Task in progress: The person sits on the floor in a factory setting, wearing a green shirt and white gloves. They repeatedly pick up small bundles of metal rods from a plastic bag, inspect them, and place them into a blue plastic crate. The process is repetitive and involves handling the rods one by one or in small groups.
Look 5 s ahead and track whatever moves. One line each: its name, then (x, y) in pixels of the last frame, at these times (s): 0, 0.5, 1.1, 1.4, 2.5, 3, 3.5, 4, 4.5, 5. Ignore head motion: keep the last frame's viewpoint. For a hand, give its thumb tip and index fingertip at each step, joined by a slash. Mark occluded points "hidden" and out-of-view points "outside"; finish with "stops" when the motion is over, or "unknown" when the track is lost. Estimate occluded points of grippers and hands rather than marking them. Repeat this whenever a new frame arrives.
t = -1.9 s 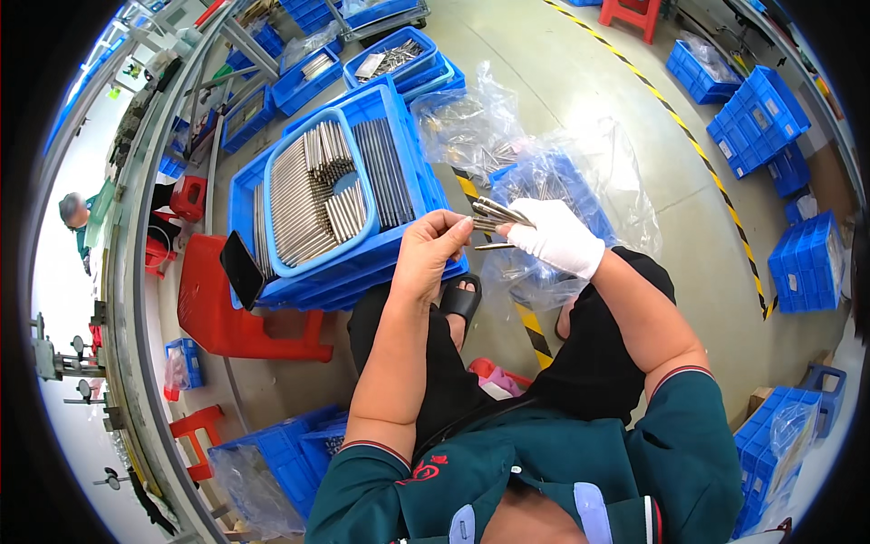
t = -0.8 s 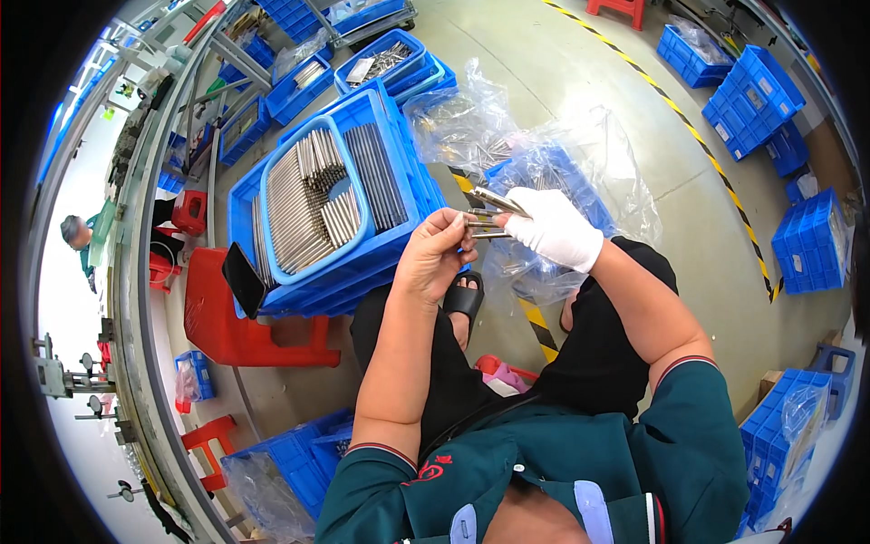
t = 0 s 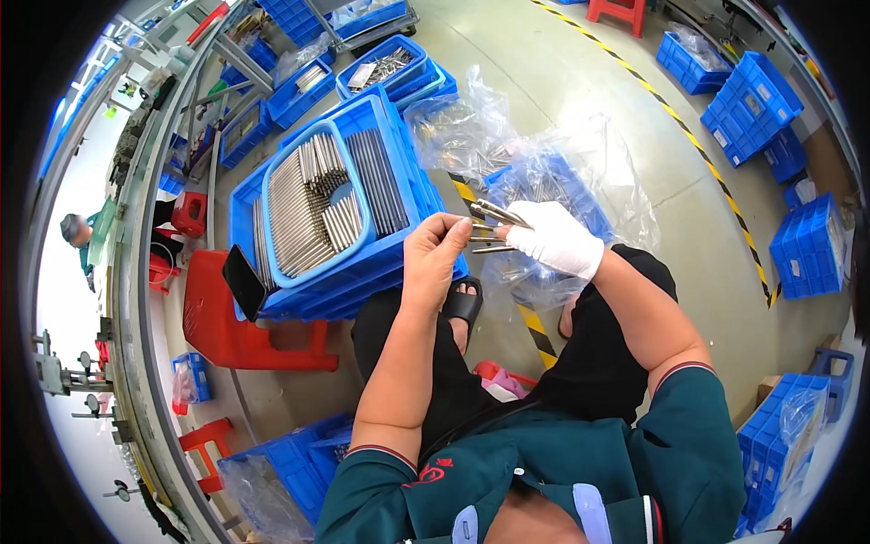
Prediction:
bundle of metal rods: (496, 227) (491, 236) (492, 246) (492, 245) (490, 253) (491, 262) (492, 266) (489, 263) (493, 259) (506, 235)
left hand: (465, 222)/(470, 227) (468, 226)/(470, 231) (459, 223)/(464, 230) (462, 229)/(464, 233) (463, 230)/(461, 233) (464, 233)/(466, 236) (468, 237)/(469, 243) (462, 228)/(468, 233) (471, 227)/(482, 233) (429, 209)/(446, 216)
right hand: (503, 235)/(511, 232) (496, 240)/(510, 237) (495, 249)/(508, 261) (494, 248)/(505, 257) (490, 254)/(509, 266) (490, 265)/(507, 278) (491, 269)/(510, 277) (491, 265)/(508, 280) (494, 264)/(509, 275) (512, 237)/(518, 260)

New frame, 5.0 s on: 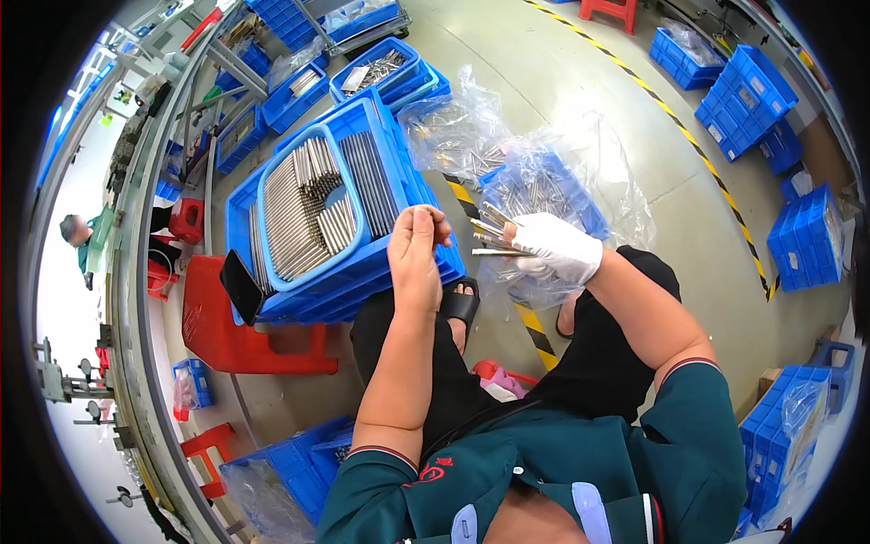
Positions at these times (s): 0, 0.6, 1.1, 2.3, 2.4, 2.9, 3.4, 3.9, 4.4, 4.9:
bundle of metal rods: (499, 234) (494, 269) (502, 227) (476, 236) (483, 224) (491, 214) (497, 213) (502, 210) (497, 220) (494, 222)
left hand: (422, 210)/(439, 217) (462, 205)/(477, 219) (487, 209)/(504, 196) (434, 195)/(438, 205) (429, 197)/(439, 209) (446, 207)/(463, 219) (450, 211)/(467, 219) (466, 215)/(479, 221) (448, 211)/(461, 219) (463, 217)/(472, 228)
right hand: (505, 236)/(511, 259) (475, 261)/(485, 270) (487, 184)/(488, 183) (482, 239)/(481, 260) (488, 229)/(487, 251) (497, 221)/(502, 238) (496, 223)/(501, 232) (499, 222)/(501, 225) (500, 222)/(507, 235) (497, 226)/(509, 227)

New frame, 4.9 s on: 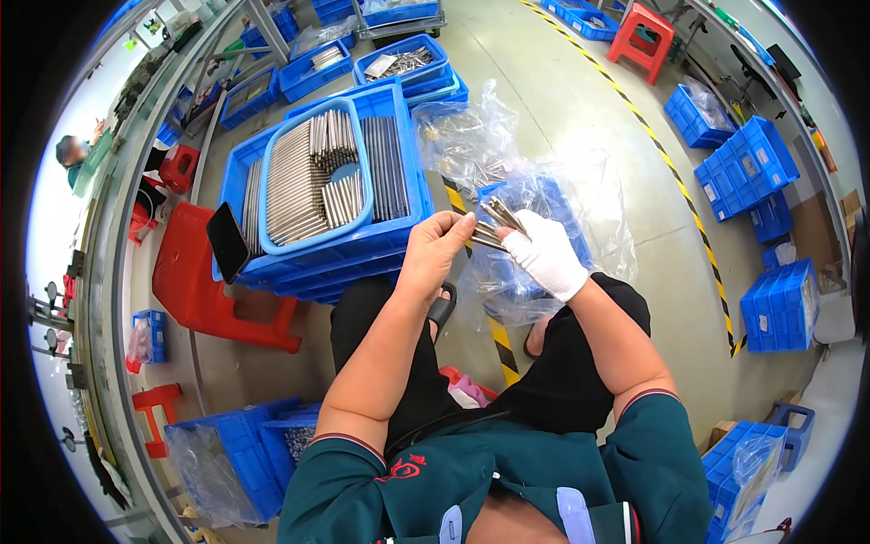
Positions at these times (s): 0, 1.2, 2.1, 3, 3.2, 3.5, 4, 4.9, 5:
bundle of metal rods: (499, 228) (493, 239) (498, 250) (493, 257) (488, 257) (489, 266) stops
left hand: (472, 217)/(476, 230) (476, 225)/(476, 232) (472, 226)/(473, 232) (476, 232)/(474, 237) (474, 232)/(471, 237) (468, 225)/(468, 232) (473, 235)/(473, 238) (470, 226)/(473, 233) (477, 229)/(479, 235)
right hand: (502, 232)/(511, 237) (498, 242)/(506, 239) (497, 249)/(497, 260) (491, 252)/(498, 265) (488, 252)/(493, 264) (487, 259)/(497, 275) stops

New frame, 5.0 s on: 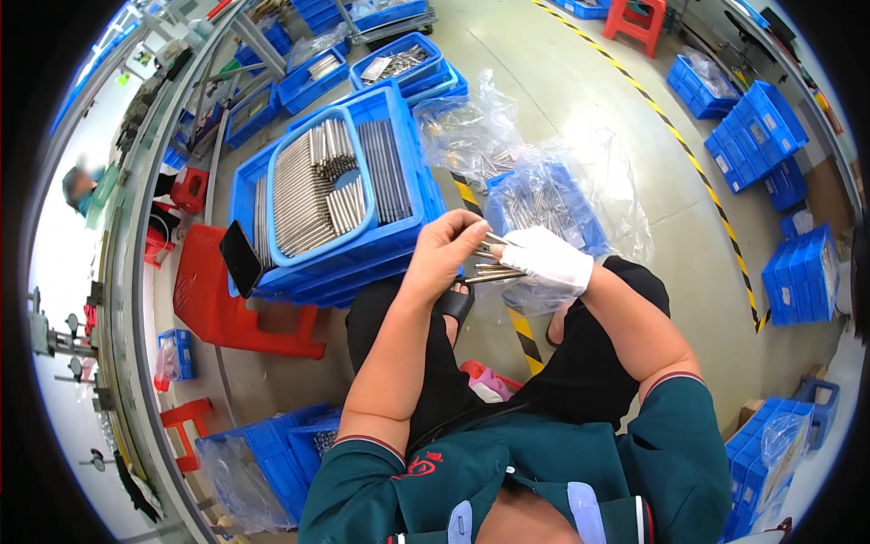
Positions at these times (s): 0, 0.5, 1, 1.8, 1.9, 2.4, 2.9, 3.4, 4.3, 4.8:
bundle of metal rods: (493, 258) (482, 236) (466, 243) (352, 215) (353, 216) (358, 199) (352, 206) (355, 213) (347, 207) (347, 207)
left hand: (483, 224)/(485, 230) (449, 201)/(467, 215) (430, 215)/(442, 222) (464, 221)/(465, 230) (461, 220)/(462, 232) (461, 218)/(465, 229) (468, 217)/(471, 230) (472, 219)/(473, 232) stops
right hand: (495, 254)/(507, 266) (483, 260)/(499, 244) (480, 259)/(473, 246) (352, 201)/(353, 205) (351, 201)/(353, 205) (361, 179)/(363, 180) (356, 201)/(356, 200) (354, 201)/(347, 203) (386, 193)/(376, 202) (349, 166)/(341, 169)

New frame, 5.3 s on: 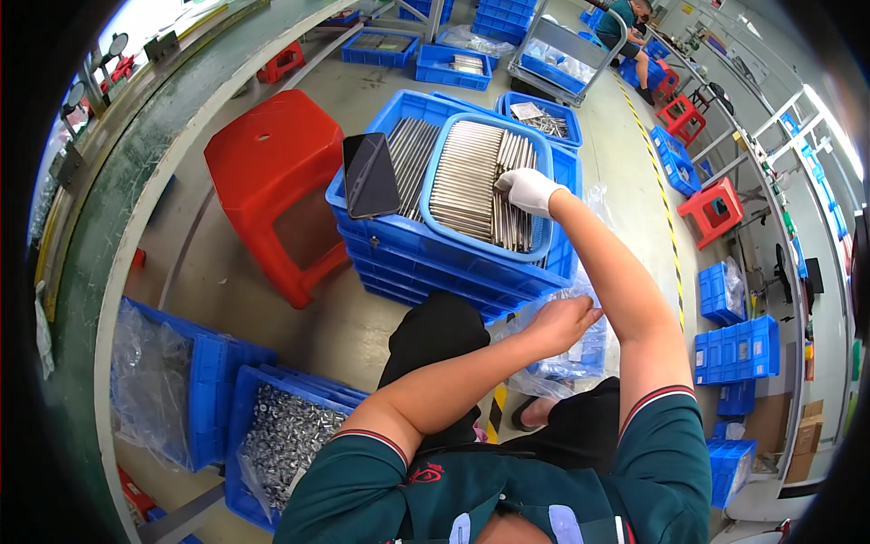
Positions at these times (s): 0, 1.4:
right hand: (514, 196)/(498, 190) (574, 356)/(574, 358)

